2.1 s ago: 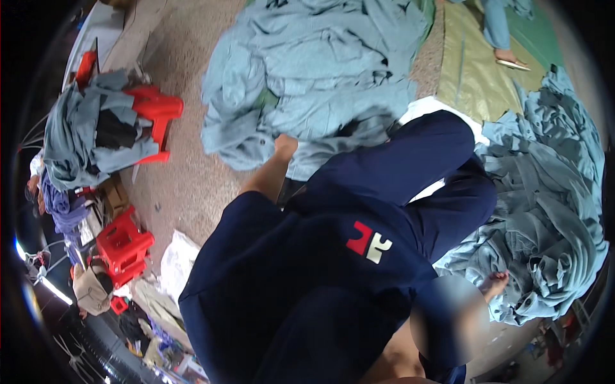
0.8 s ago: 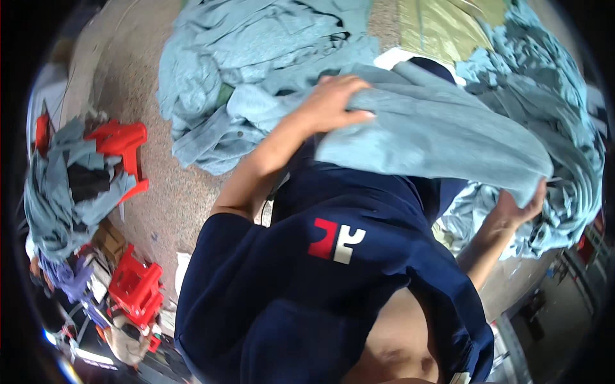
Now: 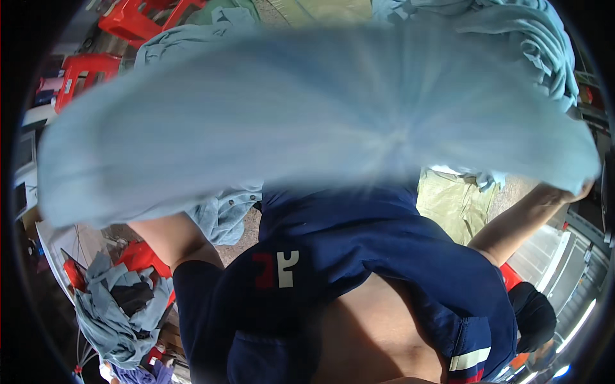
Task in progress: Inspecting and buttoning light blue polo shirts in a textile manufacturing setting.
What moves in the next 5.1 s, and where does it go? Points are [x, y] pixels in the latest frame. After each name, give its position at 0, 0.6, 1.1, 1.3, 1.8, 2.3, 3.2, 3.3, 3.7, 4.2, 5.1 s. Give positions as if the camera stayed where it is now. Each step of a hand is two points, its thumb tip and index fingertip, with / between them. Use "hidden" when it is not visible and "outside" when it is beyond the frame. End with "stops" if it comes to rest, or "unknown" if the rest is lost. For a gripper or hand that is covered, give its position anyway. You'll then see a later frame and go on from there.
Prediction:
light blue buttoned knit shirt: [317, 120] [362, 110] [359, 113] [362, 115] [353, 104] [357, 93] [358, 89] [358, 89] [366, 79] [365, 83] [363, 97]
small black thread snips: hidden hidden [441, 148] [429, 172] [430, 162] [433, 156] [375, 128] [386, 134] [378, 147] [363, 120] [423, 144]
left hand: [92, 99]/[96, 83] [301, 77]/[297, 76] [270, 110]/[258, 107] [262, 113]/[259, 111] [253, 81]/[260, 83] [315, 94]/[317, 90] [337, 120]/[335, 119] [341, 118]/[340, 119] [364, 115]/[364, 112] [358, 125]/[354, 110] [286, 109]/[287, 104]
right hand: [583, 175]/[581, 152] [472, 120]/[475, 114] [436, 148]/[441, 144] [417, 168]/[432, 161] [425, 162]/[433, 148] [430, 158]/[430, 145] [376, 133]/[370, 121] [382, 133]/[374, 121] [379, 134]/[377, 122] [363, 126]/[365, 112] [423, 141]/[426, 127]

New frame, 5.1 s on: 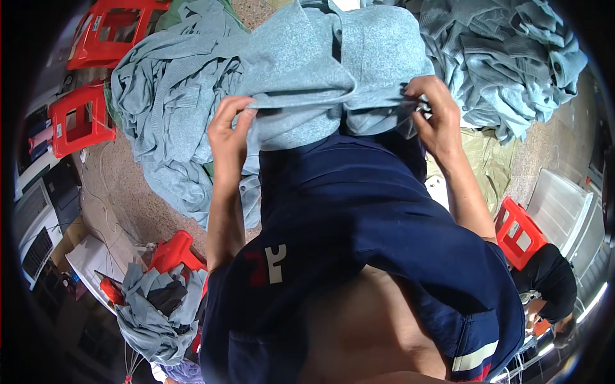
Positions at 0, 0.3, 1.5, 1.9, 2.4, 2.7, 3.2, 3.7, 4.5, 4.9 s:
light blue buttoned knit shirt: [332, 72] [350, 82] [366, 71] [346, 55] [331, 46] [331, 52] [334, 51] [331, 75] [340, 55] [335, 55]
small black thread snips: [417, 109] [569, 78] [356, 163] [364, 157] [373, 124] [368, 111] [365, 119] [383, 109] [372, 167] [355, 143]
left hand: [251, 110]/[250, 104] [210, 104]/[216, 87] [304, 109]/[300, 101] [344, 93]/[343, 88] [339, 121]/[334, 88] [330, 106]/[324, 83] [328, 88]/[316, 90] [272, 111]/[264, 105] [354, 103]/[349, 93] [346, 122]/[340, 93]
right hand: [417, 105]/[416, 90] [525, 71]/[522, 44] [360, 129]/[364, 120] [360, 127]/[361, 121] [350, 109]/[350, 78] [354, 107]/[353, 94] [359, 98]/[358, 94] [385, 115]/[388, 101] [365, 123]/[369, 121] [355, 114]/[359, 111]

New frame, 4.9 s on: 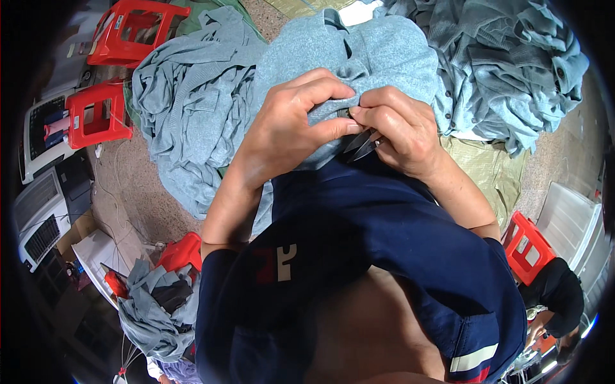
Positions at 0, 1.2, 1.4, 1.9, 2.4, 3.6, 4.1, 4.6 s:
light blue buttoned knit shirt: [346, 62] [345, 82] [346, 81] [355, 57] [345, 56] outside hidden hidden
small black thread snips: [363, 144] [404, 116] [403, 114] [396, 145] [387, 105] hidden hidden hidden
left hand: [356, 123]/[350, 97] [276, 126]/[264, 119] [283, 131]/[277, 121] [372, 114]/[362, 91] [355, 117]/[342, 101] [226, 92]/[224, 92] [261, 112]/[263, 112] [261, 174]/[258, 177]
right hand: [364, 118]/[367, 113] [406, 121]/[404, 106] [418, 112]/[413, 97] [377, 112]/[383, 108] [367, 112]/[373, 98] unknown

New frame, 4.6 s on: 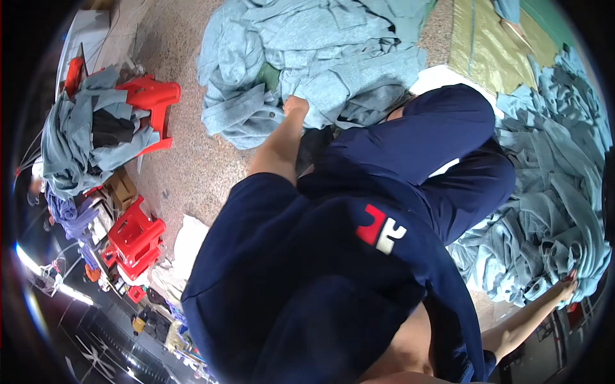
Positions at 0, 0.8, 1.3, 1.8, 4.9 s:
light blue buttoned knit shirt: [245, 115] [283, 89] [324, 120] [467, 151] [484, 148]
small black thread snips: hidden hidden [449, 170] [561, 289] hidden
left hand: [298, 104]/[291, 102] [262, 103]/[263, 99] [400, 168]/[408, 145] [343, 103]/[345, 93] unknown
right hand: [575, 270]/[575, 265] [536, 247]/[537, 241] [435, 165]/[435, 143] [561, 264]/[570, 258] [512, 250]/[516, 250]

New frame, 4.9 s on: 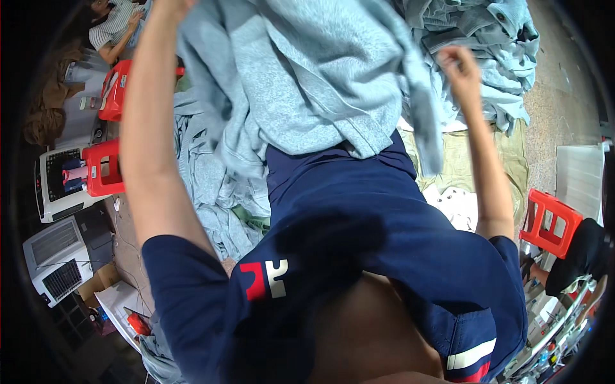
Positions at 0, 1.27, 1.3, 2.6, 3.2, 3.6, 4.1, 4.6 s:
light blue buttoned knit shirt: [307, 77] [353, 73] [356, 74] [333, 98] [328, 113] [319, 107] [322, 120] [322, 124]
small black thread snips: hidden hidden hidden [483, 52] [392, 118] [338, 127] [395, 52] [399, 55]
left hand: outside [290, 96]/[284, 62] [306, 104]/[299, 73] [420, 169]/[440, 150] [304, 77]/[300, 68] [326, 108]/[323, 100] [270, 121]/[269, 121] [263, 149]/[263, 147]
right hand: [439, 56]/[440, 49] [480, 106]/[485, 97] [483, 110]/[485, 102] [463, 49]/[463, 40] [394, 120]/[385, 108] [346, 124]/[331, 114] [374, 61]/[372, 55] [382, 58]/[381, 53]

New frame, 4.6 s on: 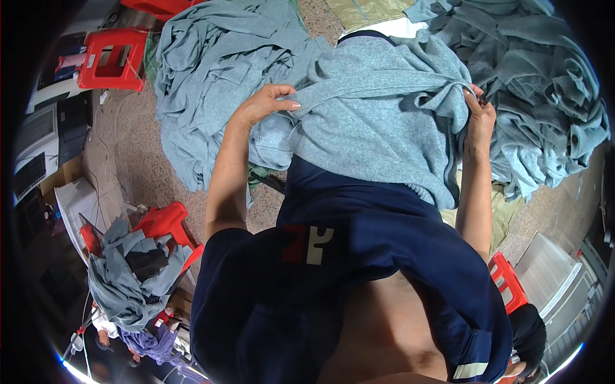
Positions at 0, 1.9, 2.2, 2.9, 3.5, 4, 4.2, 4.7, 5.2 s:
light blue buttoned knit shirt: [375, 115] [383, 116] [376, 115] [374, 105] [394, 108] [399, 96] [399, 93] stops
small black thread snips: [480, 99] [399, 124] [421, 100] [505, 128] [463, 160] [416, 146] [407, 144] [402, 123] [402, 132]
left hand: [299, 108]/[298, 104] [353, 114]/[353, 110] [329, 112]/[327, 107] [246, 20]/outside [301, 62]/[311, 53] [397, 98]/[400, 93] [394, 119]/[392, 96] [386, 115]/[381, 102] [377, 109]/[381, 102]
right hand: [464, 90]/[463, 84] [401, 134]/[388, 125] [402, 116]/[395, 109] [486, 102]/[491, 85] [448, 141]/[456, 134] [408, 124]/[409, 113] [401, 119]/[404, 114] [388, 116]/[395, 102] [403, 116]/[406, 108]

